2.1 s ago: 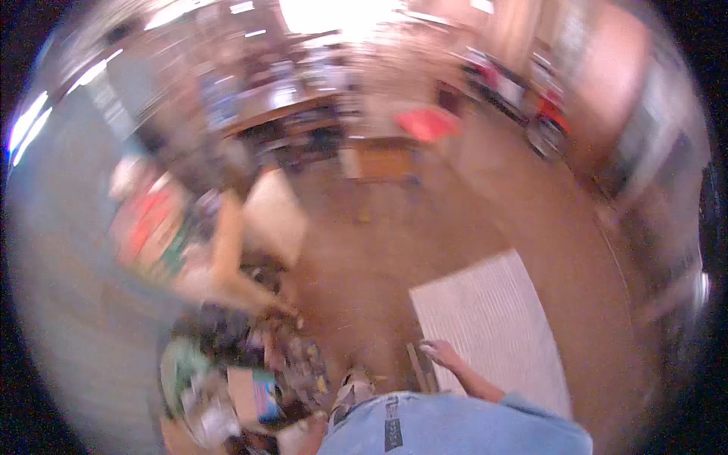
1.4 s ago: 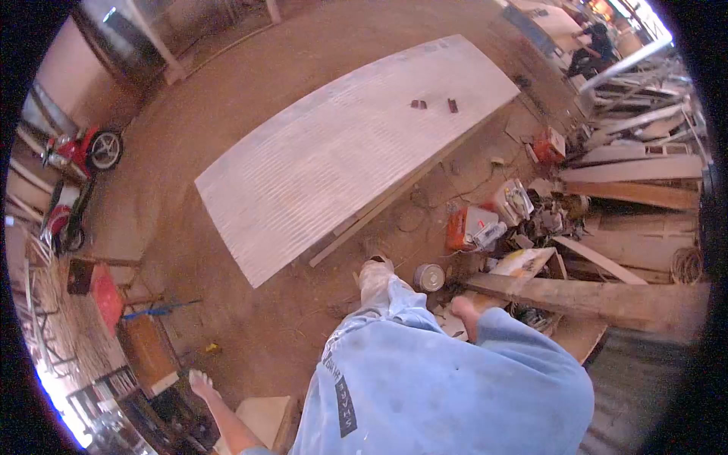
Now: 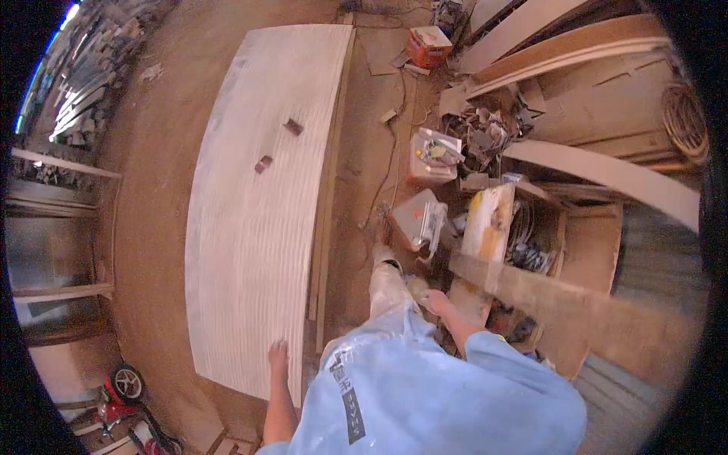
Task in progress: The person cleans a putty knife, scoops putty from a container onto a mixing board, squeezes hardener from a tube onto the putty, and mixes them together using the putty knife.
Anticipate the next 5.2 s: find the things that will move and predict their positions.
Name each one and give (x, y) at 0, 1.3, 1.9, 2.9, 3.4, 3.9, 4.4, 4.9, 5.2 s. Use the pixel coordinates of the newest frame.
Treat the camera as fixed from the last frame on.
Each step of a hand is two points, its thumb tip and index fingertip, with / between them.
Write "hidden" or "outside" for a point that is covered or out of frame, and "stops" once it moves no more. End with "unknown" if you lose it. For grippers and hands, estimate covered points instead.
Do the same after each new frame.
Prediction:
wide square putty scraper with yellow putty: (419, 289) hidden (370, 199) (352, 209) (331, 231) (321, 206) (316, 205) (334, 173) (334, 177)
small dark putty-crusted scraper: hidden hidden hidden hidden hidden hidden hidden (444, 179) (406, 176)
left hand: (284, 344)/(283, 341) (376, 180)/(366, 177) (368, 202)/(364, 204) (353, 210)/(351, 219) (324, 239)/(327, 235) (314, 208)/(319, 200) (315, 209)/(315, 201) (334, 180)/(333, 177) (332, 179)/(334, 174)
right hand: (419, 300)/(421, 297) (416, 163)/(415, 162) (427, 163)/(429, 162) (438, 209)/(441, 211) (439, 222)/(443, 223) (438, 195)/(440, 193) (440, 197)/(449, 192) (444, 182)/(447, 180) (406, 177)/(408, 174)

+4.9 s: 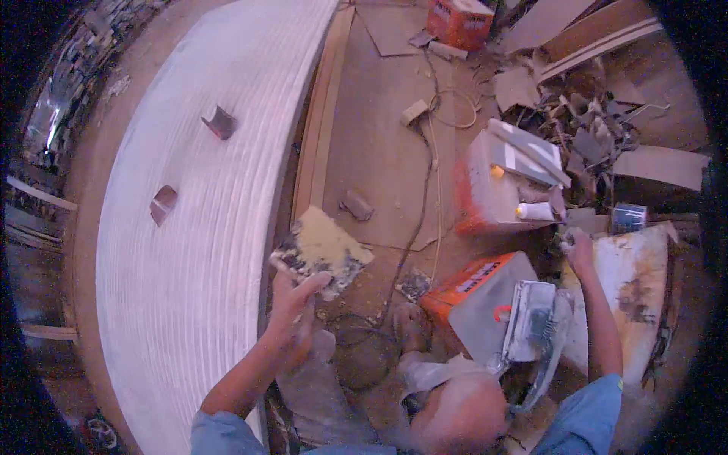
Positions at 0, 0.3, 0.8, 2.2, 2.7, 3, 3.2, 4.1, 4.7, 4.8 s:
wide square putty scraper with yellow putty: (322, 251) (322, 267) (339, 272) (360, 316) (348, 286) (352, 302) (328, 288) (321, 284) (344, 284) (341, 287)
small dark putty-crusted scraper: (562, 239) (575, 270) (349, 352) (390, 356) (418, 334) (465, 323) (346, 356) (282, 354) (372, 303) (373, 304)
left hand: (322, 277)/(322, 262) (315, 274)/(324, 253) (322, 268)/(334, 263) (351, 312)/(362, 302) (329, 270)/(346, 252) (329, 280)/(349, 260) (318, 266)/(345, 257) (315, 289)/(335, 299) (333, 270)/(338, 256) (332, 275)/(335, 261)
right hand: (563, 246)/(567, 242) (574, 274)/(578, 262) (360, 345)/(359, 328) (412, 323)/(401, 328) (425, 323)/(413, 324) (480, 310)/(465, 309) (352, 350)/(340, 347) (293, 335)/(287, 332) (369, 320)/(375, 293) (368, 319)/(374, 293)

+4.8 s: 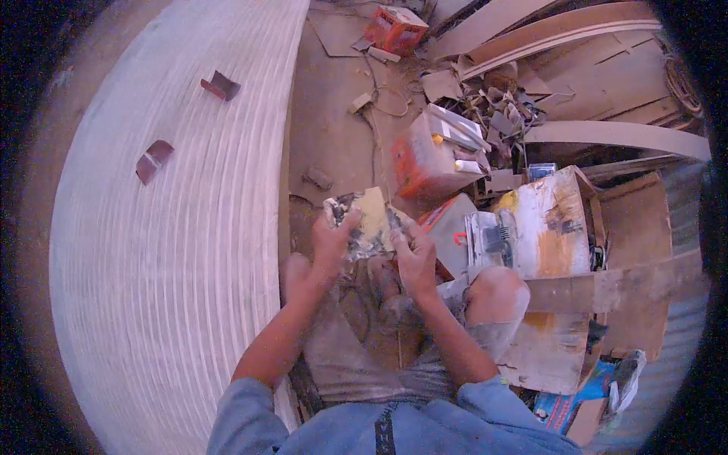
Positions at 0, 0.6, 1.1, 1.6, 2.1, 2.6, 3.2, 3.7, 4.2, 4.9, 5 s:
wide square putty scraper with yellow putty: (362, 223) (364, 231) (361, 231) (360, 232) (390, 250) (394, 240) (427, 230) (362, 200) (334, 187) (338, 192) (340, 190)
small dark putty-crusted scraper: (396, 222) (391, 247) (395, 243) (386, 253) (422, 239) (399, 238) (374, 237) (332, 198) (329, 203) (331, 194) (332, 192)
left hand: (358, 212)/(350, 207) (365, 224)/(359, 216) (361, 219)/(358, 216) (362, 223)/(360, 219) (379, 234)/(387, 238) (398, 259)/(390, 258) (369, 239)/(360, 221) (332, 214)/(324, 202) (347, 227)/(335, 208) (346, 222)/(335, 204) (344, 219)/(332, 203)
right hand: (397, 231)/(393, 216) (390, 247)/(387, 230) (392, 246)/(391, 228) (385, 252)/(382, 238) (410, 237)/(408, 225) (385, 286)/(405, 248) (433, 235)/(430, 228) (364, 200)/(359, 188) (339, 201)/(336, 198) (338, 201)/(330, 191) (335, 199)/(327, 187)

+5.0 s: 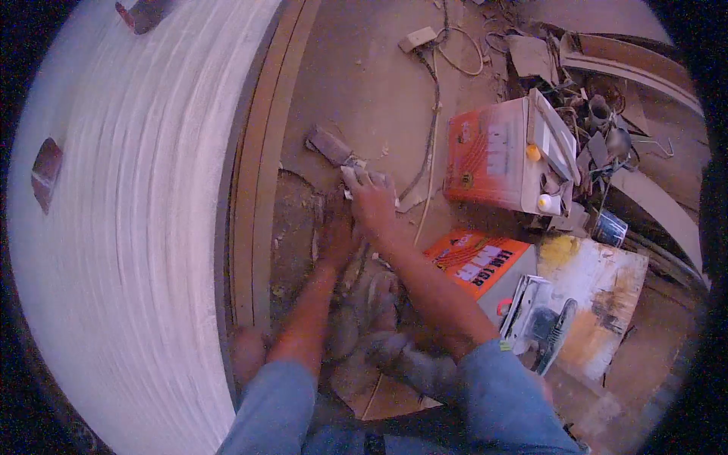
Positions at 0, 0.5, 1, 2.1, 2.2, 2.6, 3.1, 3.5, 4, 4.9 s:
wide square putty scraper with yellow putty: (366, 182) (353, 184) (354, 185) (355, 179) (353, 161) (357, 179) (356, 181) (358, 158) (360, 186) (337, 183)
small dark putty-crusted scraper: (353, 175) (357, 165) (357, 166) (354, 167) (348, 174) (353, 165) (353, 165) (351, 171) (353, 172) (329, 185)
left hand: (362, 222)/(350, 193) (356, 218)/(348, 191) (357, 220)/(351, 196) (362, 222)/(353, 196) (364, 218)/(354, 192) (362, 215)/(354, 189) (364, 215)/(355, 189) (359, 216)/(353, 192) (352, 212)/(350, 192) (320, 191)/(308, 181)
right hand: (356, 194)/(347, 172) (363, 188)/(353, 172) (369, 192)/(358, 176) (362, 180)/(361, 169) (365, 180)/(364, 173) (364, 175)/(365, 172) (360, 184)/(361, 181) (370, 178)/(369, 171) (371, 187)/(367, 179) (350, 193)/(341, 176)

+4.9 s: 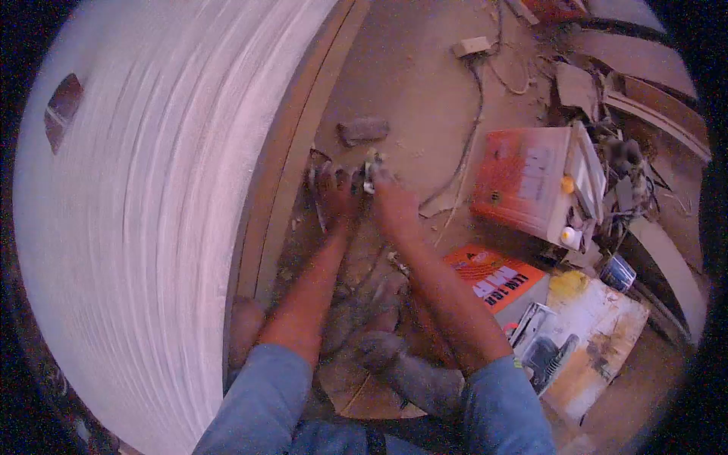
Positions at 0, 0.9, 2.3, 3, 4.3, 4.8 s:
wide square putty scraper with yellow putty: (371, 177) (368, 159) (379, 161) (379, 154) (375, 158) (380, 154)
small dark putty-crusted scraper: (361, 177) (359, 173) (371, 167) stops
left hand: (350, 182)/(340, 170) (364, 182)/(354, 166) (364, 177)/(359, 169) (363, 180)/(360, 168) stops
right hand: (382, 191)/(376, 171) (376, 178)/(375, 168) (392, 174)/(393, 170) (390, 173)/(392, 170) (391, 164)/(391, 161) (390, 170)/(390, 158)

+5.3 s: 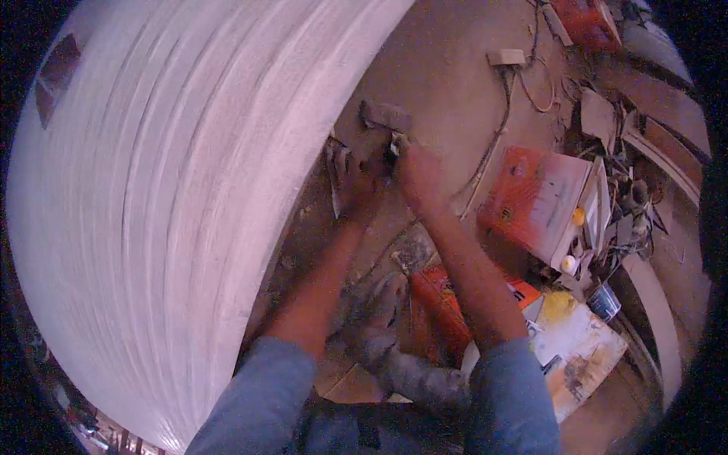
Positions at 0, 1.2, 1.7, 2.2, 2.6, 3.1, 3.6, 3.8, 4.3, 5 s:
wide square putty scraper with yellow putty: (396, 146) (394, 167) (394, 162) (414, 142) (437, 167) (386, 172) (387, 165) (387, 164) (373, 162) (451, 180)
small dark putty-crusted scraper: (387, 159) (391, 152) (392, 151) (394, 152) (382, 158) (375, 160) (374, 165) (375, 165) (365, 169) (372, 163)
left hand: (381, 174)/(377, 160) (379, 173)/(373, 161) (378, 171)/(371, 157) (391, 178)/(376, 155) (378, 173)/(364, 154) (377, 176)/(356, 153) (378, 175)/(357, 152) (375, 174)/(357, 157) (373, 172)/(361, 156) (371, 169)/(350, 146)
right hand: (401, 164)/(401, 158) (410, 171)/(406, 155) (410, 167)/(400, 153) (423, 153)/(419, 138) (441, 179)/(439, 167) (406, 182)/(401, 168) (399, 171)/(400, 162) (401, 176)/(400, 168) (384, 172)/(382, 160) (460, 173)/(467, 169)

